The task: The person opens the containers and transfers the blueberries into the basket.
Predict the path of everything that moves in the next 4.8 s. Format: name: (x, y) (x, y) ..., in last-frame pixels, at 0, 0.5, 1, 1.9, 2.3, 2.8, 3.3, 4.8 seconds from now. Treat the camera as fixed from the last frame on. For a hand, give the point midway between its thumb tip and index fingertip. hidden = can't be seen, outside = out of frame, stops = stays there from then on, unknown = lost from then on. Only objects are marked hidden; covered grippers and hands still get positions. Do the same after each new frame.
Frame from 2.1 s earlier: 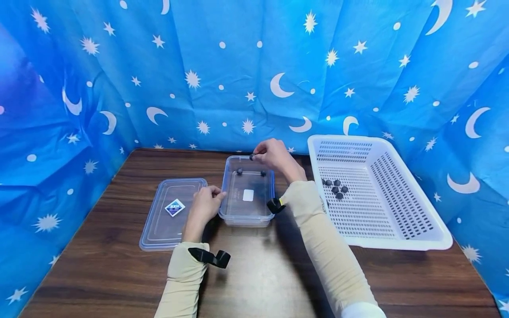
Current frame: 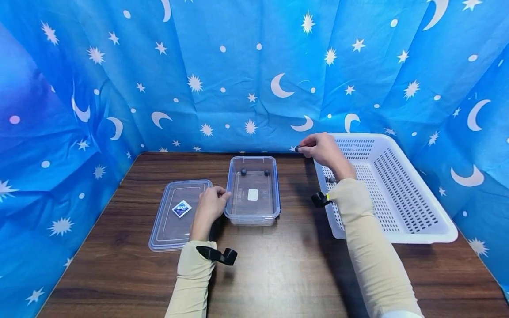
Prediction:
dark blueberry: (297, 149) (309, 150) (321, 153) (331, 180) (329, 181) (330, 184) stops
right hand: (298, 148) (309, 150) (321, 152) (335, 179) (332, 183) (331, 183) (328, 160) (254, 163)

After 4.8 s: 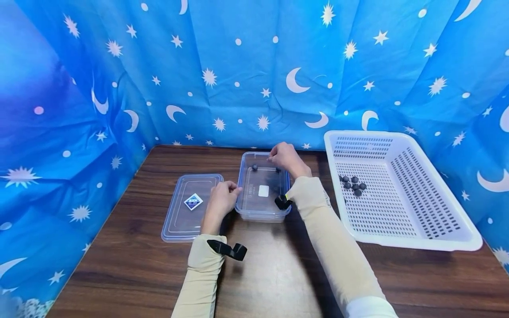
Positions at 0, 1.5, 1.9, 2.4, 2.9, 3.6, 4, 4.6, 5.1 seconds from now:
dark blueberry: (254, 168) hidden (250, 168) (250, 166) (255, 159) (275, 151) (293, 147) (322, 147) (343, 152)
right hand: (266, 159) (252, 166) (249, 166) (250, 166) (254, 162) (273, 150) (291, 148) (321, 148) (344, 151)

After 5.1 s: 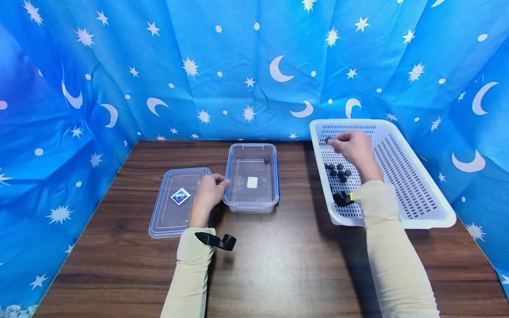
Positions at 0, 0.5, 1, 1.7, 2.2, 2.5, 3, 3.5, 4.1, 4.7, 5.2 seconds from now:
dark blueberry: (328, 141) (340, 148) (347, 154) (353, 170) (353, 177) stops
right hand: (329, 141) (341, 150) (347, 155) (353, 167) (355, 175) unknown

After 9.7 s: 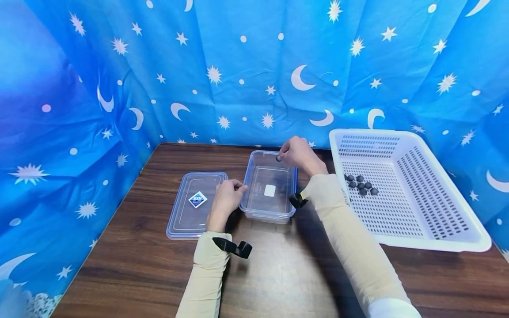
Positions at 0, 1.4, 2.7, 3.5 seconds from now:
dark blueberry: (278, 158) (314, 145) (354, 152) (371, 167)
right hand: (276, 158) (314, 145) (354, 150) (372, 166)

